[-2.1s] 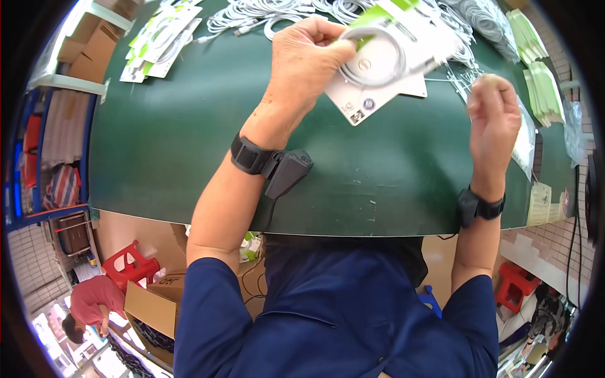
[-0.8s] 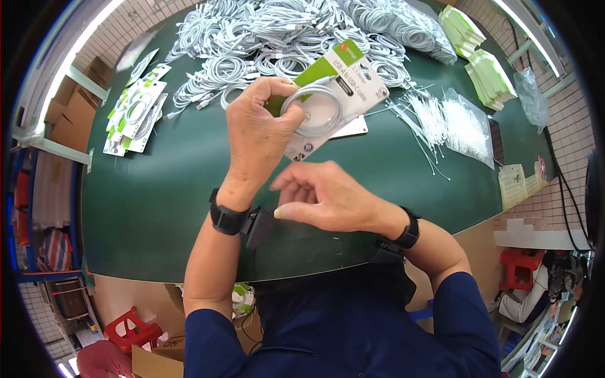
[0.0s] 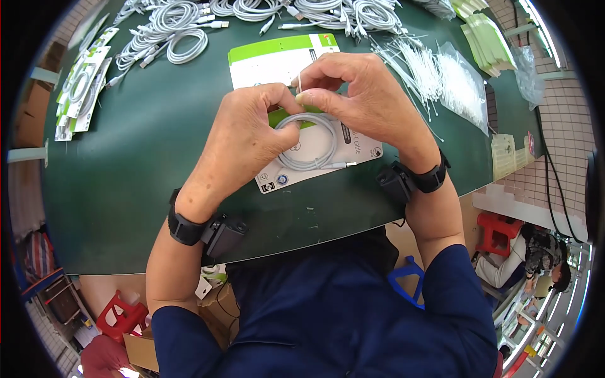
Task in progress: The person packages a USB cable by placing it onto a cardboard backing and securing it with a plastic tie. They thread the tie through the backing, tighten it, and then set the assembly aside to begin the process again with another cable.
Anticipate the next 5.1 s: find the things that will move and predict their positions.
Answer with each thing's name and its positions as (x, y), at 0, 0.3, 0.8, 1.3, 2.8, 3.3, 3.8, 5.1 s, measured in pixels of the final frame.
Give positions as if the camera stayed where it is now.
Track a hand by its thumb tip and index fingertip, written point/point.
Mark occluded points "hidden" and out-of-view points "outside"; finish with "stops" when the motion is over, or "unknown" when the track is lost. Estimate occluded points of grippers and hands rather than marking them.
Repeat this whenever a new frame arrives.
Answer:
green and white card with coiled USB cable: (317, 144) (313, 147) (314, 149) (314, 150) (315, 150) (313, 144) (311, 142) (303, 145)
white zip tie: (300, 83) (293, 85) (296, 95) (300, 95) (288, 101) (316, 129) (307, 107) (304, 113)
left hand: (289, 125)/(293, 116) (288, 127)/(292, 118) (288, 130)/(294, 119) (291, 133)/(297, 122) (293, 125)/(297, 113) (286, 124)/(294, 117) (285, 123)/(293, 114) (277, 128)/(287, 121)
right hand: (308, 92)/(308, 83) (301, 93)/(305, 86) (297, 88)/(307, 78) (302, 78)/(310, 74) (305, 93)/(292, 84) (320, 127)/(301, 123) (323, 123)/(313, 114) (320, 127)/(312, 129)

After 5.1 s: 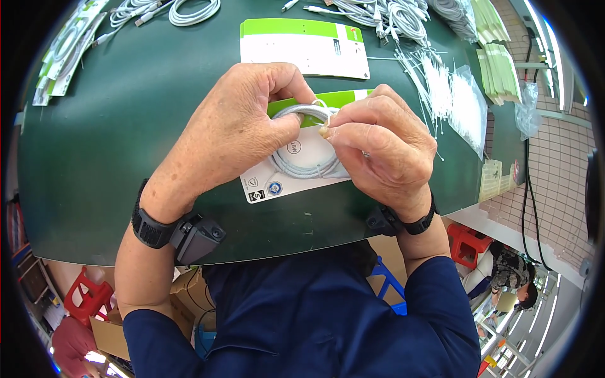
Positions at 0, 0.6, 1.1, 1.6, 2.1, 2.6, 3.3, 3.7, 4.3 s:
green and white card with coiled USB cable: (312, 144) (311, 146) (305, 144) (327, 131) (324, 139) (330, 141) (342, 155) (335, 141) (334, 139)
white zip tie: (324, 110) (319, 114) (307, 115) (288, 106) (287, 113) (300, 115) (342, 109) (325, 92) hidden
left hand: (286, 120)/(298, 113) (288, 120)/(300, 112) (293, 120)/(298, 113) (283, 112)/(299, 98) (293, 115)/(297, 104) (294, 121)/(310, 105) (296, 150)/(348, 141) (297, 137)/(339, 124) (305, 135)/(335, 121)
right hand: (336, 128)/(334, 132) (331, 133)/(331, 134) (331, 128)/(324, 128) (337, 117)/(322, 81) (334, 124)/(314, 87) (335, 116)/(327, 103) (365, 73)/(358, 80) (318, 114)/(312, 118) (318, 102)/(318, 109)

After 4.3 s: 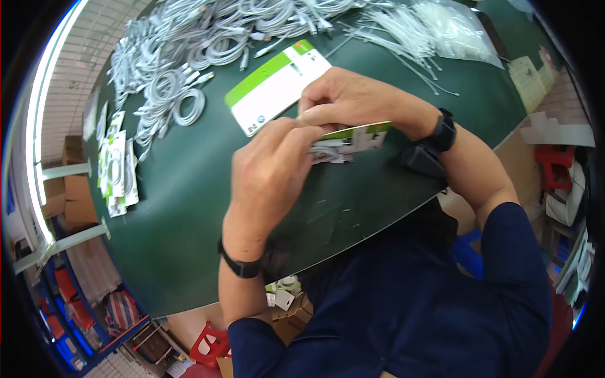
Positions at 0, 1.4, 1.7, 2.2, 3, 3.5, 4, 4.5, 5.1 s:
green and white card with coiled USB cable: (333, 144) (287, 103) (288, 107) (288, 93) (290, 96) (294, 97) (302, 88) (296, 86) (261, 108)
white zip tie: hidden (267, 126) (267, 120) (268, 112) hidden hidden (276, 96) (270, 91) hidden
left hand: (307, 154)/(315, 134) (283, 125)/(256, 100) (273, 122)/(265, 104) (280, 118)/(274, 100) (315, 135)/(311, 119) (321, 135)/(317, 121) (288, 114)/(266, 103) (303, 123)/(293, 100) (251, 122)/(197, 93)
right hand: (304, 124)/(312, 126) (301, 113)/(291, 105) (300, 113)/(290, 105) (296, 88)/(288, 85) (291, 76)/(284, 83) (287, 88)/(289, 92) (304, 63)/(293, 69) (308, 73)/(296, 66) (332, 50)/(320, 15)

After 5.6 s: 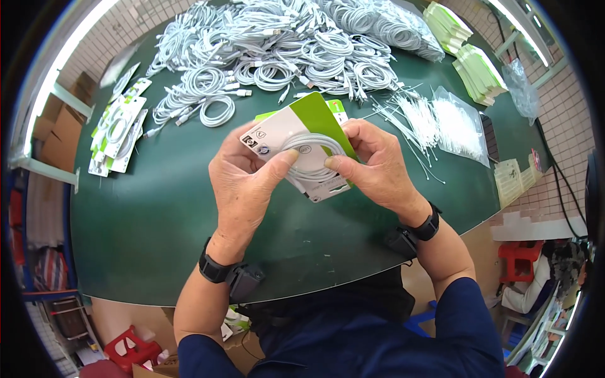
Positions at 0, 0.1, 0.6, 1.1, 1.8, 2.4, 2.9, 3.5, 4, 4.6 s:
green and white card with coiled USB cable: (304, 148) (311, 148) (293, 144) (287, 143) (276, 136) (292, 149) (293, 145) (290, 142) (289, 140) (293, 144)
white zip tie: hidden hidden hidden hidden hidden (297, 103) (302, 101) (274, 111) (275, 112) (279, 120)
white zip tie: (371, 114) (371, 114) (371, 114) (358, 123) (366, 106) (369, 121) (353, 133) (366, 163) (367, 159) (350, 170)
left hand: (297, 153)/(271, 113) (295, 152)/(279, 124) (270, 140)/(265, 125) (267, 139)/(261, 121) (254, 139)/(251, 119) (292, 159)/(289, 135) (300, 165)/(287, 156) (301, 168)/(295, 162) (301, 168)/(296, 161) (304, 175)/(304, 169)
right hand: (329, 165)/(331, 144) (327, 166)/(329, 146) (370, 116)/(368, 103) (365, 122)/(368, 117) (369, 114)/(373, 111) (369, 95)/(366, 92) (352, 116)/(344, 110) (335, 162)/(338, 153) (335, 162)/(339, 153) (328, 168)/(329, 162)

